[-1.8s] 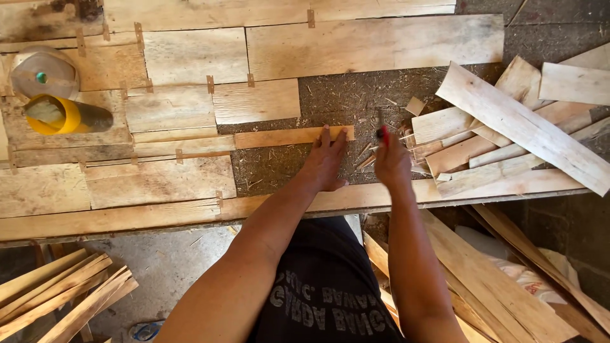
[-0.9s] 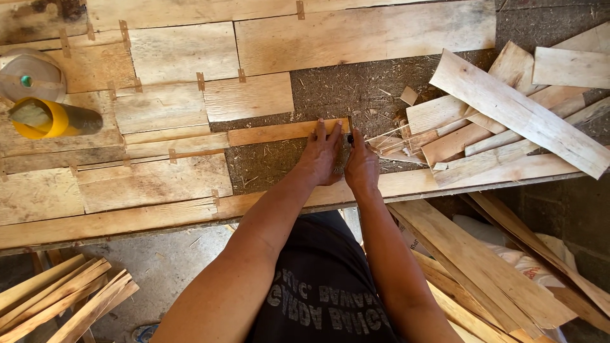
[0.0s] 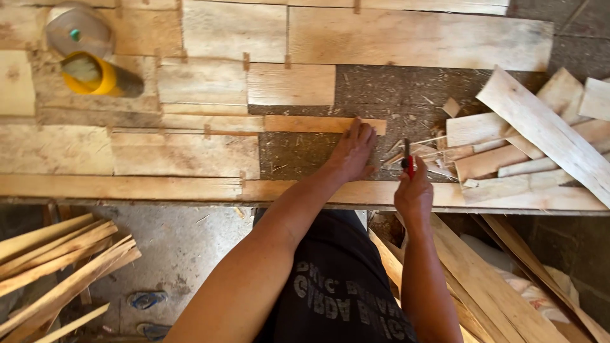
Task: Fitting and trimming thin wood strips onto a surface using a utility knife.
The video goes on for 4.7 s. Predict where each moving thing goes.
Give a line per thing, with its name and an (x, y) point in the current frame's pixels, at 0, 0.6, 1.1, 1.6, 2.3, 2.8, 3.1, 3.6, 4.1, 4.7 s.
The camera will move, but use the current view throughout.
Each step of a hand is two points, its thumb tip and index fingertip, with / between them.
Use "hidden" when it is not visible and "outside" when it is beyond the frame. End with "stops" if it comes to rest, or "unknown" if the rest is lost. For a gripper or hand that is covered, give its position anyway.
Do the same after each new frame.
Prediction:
red utility knife: (409, 162) (315, 122) (291, 112) (381, 111) (532, 110) (514, 114) (484, 127) (449, 191) (502, 175) (580, 107)
narrow tan wood strip: (324, 125) (310, 124) (317, 123) (322, 126) stops
long whitish wood strip: (553, 136) (553, 136) (553, 136) (553, 136) (544, 134) (565, 149) (563, 157) (519, 224) (575, 217) outside
left hand: (374, 170)/(373, 127) (288, 149)/(274, 124) (288, 153)/(273, 123) (292, 155)/(276, 125) (298, 165)/(281, 130) (300, 167)/(282, 129) (302, 163)/(281, 127) (300, 157)/(283, 126) (308, 178)/(289, 148) (360, 199)/(347, 172)
right hand: (404, 176)/(417, 157) (311, 132)/(317, 131) (288, 120)/(295, 118) (376, 117)/(381, 112) (499, 139)/(544, 100) (500, 143)/(519, 106) (476, 154)/(496, 116) (445, 211)/(465, 179) (493, 199)/(516, 166) (583, 120)/(587, 117)

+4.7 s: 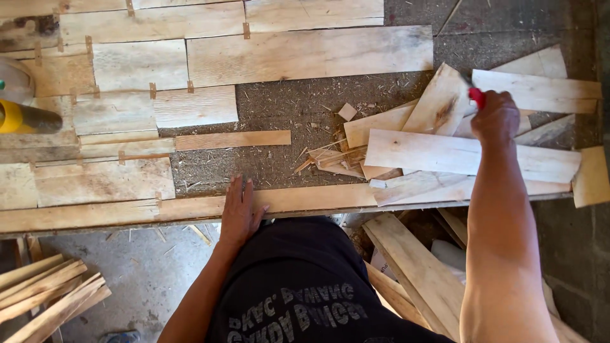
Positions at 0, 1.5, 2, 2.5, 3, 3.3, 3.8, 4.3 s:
red utility knife: (475, 94) (474, 129) (407, 117) (385, 118) (376, 112) (386, 107) (433, 72) (528, 87)
brown wood strip with a dark chipped end: hidden hidden hidden hidden hidden hidden (396, 91) (489, 34)
left hand: (266, 205)/(248, 180) (283, 201)/(270, 177) (284, 204)/(270, 182) (284, 205)/(272, 183) (282, 207)/(271, 182) (283, 208)/(271, 183) (283, 206)/(270, 185) (280, 197)/(266, 180)
right hand: (480, 107)/(483, 103) (485, 142)/(475, 132) (417, 120)/(403, 107) (385, 127)/(387, 119) (379, 122)/(381, 114) (392, 115)/(390, 113) (436, 76)/(428, 79) (601, 43)/(577, 50)

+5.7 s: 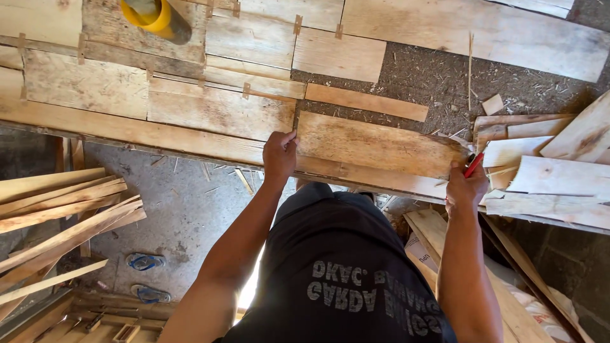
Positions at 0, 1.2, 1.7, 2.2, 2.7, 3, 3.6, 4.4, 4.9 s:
red utility knife: (475, 164) (459, 161) (516, 160) (499, 102) (478, 92) (487, 133) (520, 120) (503, 109) (498, 107)
brown wood strip with a dark chipped end: (381, 146) (371, 139) (427, 116) (412, 20) (380, 39) (390, 36) (473, 63) (463, 83) (458, 81)
left hand: (295, 139)/(293, 131) (290, 132)/(286, 129) (332, 108)/(329, 103) (301, 74)/(299, 72) (296, 114)/(292, 110) (305, 108)/(300, 107) (375, 70)/(373, 68) stops
right hand: (453, 160)/(459, 157) (441, 160)/(454, 150) (503, 142)/(507, 144) (482, 110)/(501, 105) (480, 101)/(488, 91) (501, 127)/(492, 116) (502, 113)/(510, 107) (478, 104)/(490, 104) (472, 103)/(483, 103)

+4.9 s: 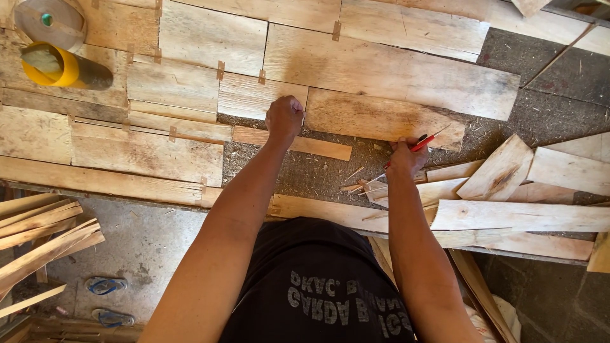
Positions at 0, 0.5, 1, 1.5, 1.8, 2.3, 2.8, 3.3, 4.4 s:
red utility knife: (424, 142) (423, 144) (419, 145) (421, 144) (420, 146) (419, 146) (421, 146) (422, 147) (454, 186)
brown wood strip with a dark chipped end: (384, 119) (384, 120) (381, 122) (381, 122) (381, 123) (380, 123) (380, 122) (381, 121) (391, 155)
left hand: (304, 112)/(299, 111) (305, 113)/(299, 113) (304, 116)/(300, 115) (303, 116)/(299, 115) (304, 116)/(299, 116) (304, 116)/(299, 116) (304, 117)/(293, 103) (287, 118)/(284, 112) (314, 162)/(307, 147)
right hand: (402, 137)/(411, 137) (401, 139)/(410, 139) (400, 141)/(407, 142) (399, 142)/(406, 142) (398, 142)/(404, 144) (399, 143)/(405, 143) (399, 142)/(407, 143) (401, 142)/(408, 143) (432, 178)/(442, 174)

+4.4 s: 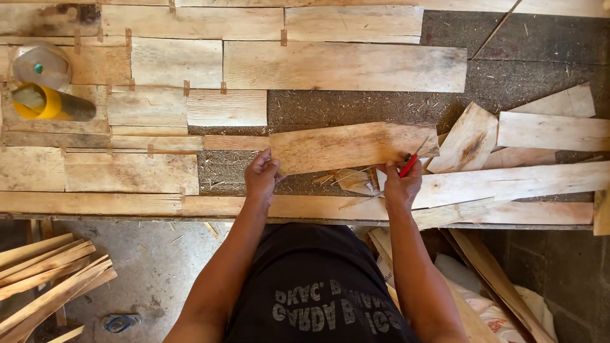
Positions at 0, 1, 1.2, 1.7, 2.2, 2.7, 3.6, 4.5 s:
red utility knife: (410, 164) (463, 187) (476, 195) (411, 182) (500, 153) (504, 204) (438, 229) (472, 219)
brown wood strip with a dark chipped end: (353, 147) (377, 162) (405, 163) (406, 150) (485, 127) (504, 110) stops
ragged pale wood offcut: (453, 213) (453, 213) (453, 213) (453, 213) (453, 213) (453, 213) (432, 224) (442, 214)
left hand: (278, 162)/(271, 149) (304, 192)/(291, 170) (324, 196)/(314, 175) (342, 194)/(332, 174) (332, 188)/(322, 175) (329, 211)/(321, 192) (306, 225)/(312, 196) (363, 177)/(351, 180)
right hand: (388, 160)/(397, 155) (440, 181)/(474, 175) (458, 181)/(473, 181) (391, 179)/(414, 171) (484, 145)/(493, 141) (492, 192)/(504, 192) (424, 223)/(430, 225) (458, 208)/(468, 211)

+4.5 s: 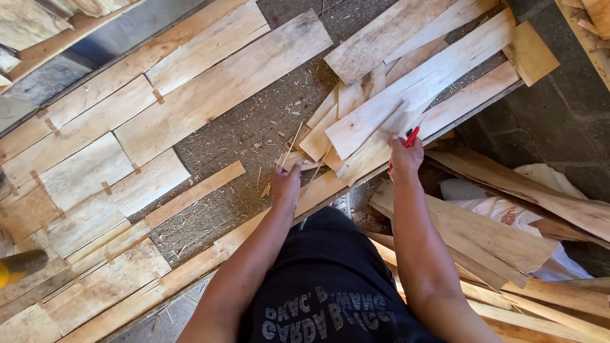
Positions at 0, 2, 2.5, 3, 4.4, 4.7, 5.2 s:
red utility knife: (412, 136) hidden hidden hidden (274, 173) (276, 163) (315, 167)
wide dark-stained wood strip: hidden hidden hidden hidden (127, 266) (164, 239) (229, 199)
ragged pale wood offcut: (374, 151) (367, 108) stops
left hand: (300, 163)/(294, 171) (299, 167)/(283, 145) (302, 162)/(283, 139) (286, 159)/(270, 140) outside/(109, 335) (126, 308)/(128, 297) (183, 253)/(179, 252)
right hand: (394, 135)/(406, 132) outside unknown

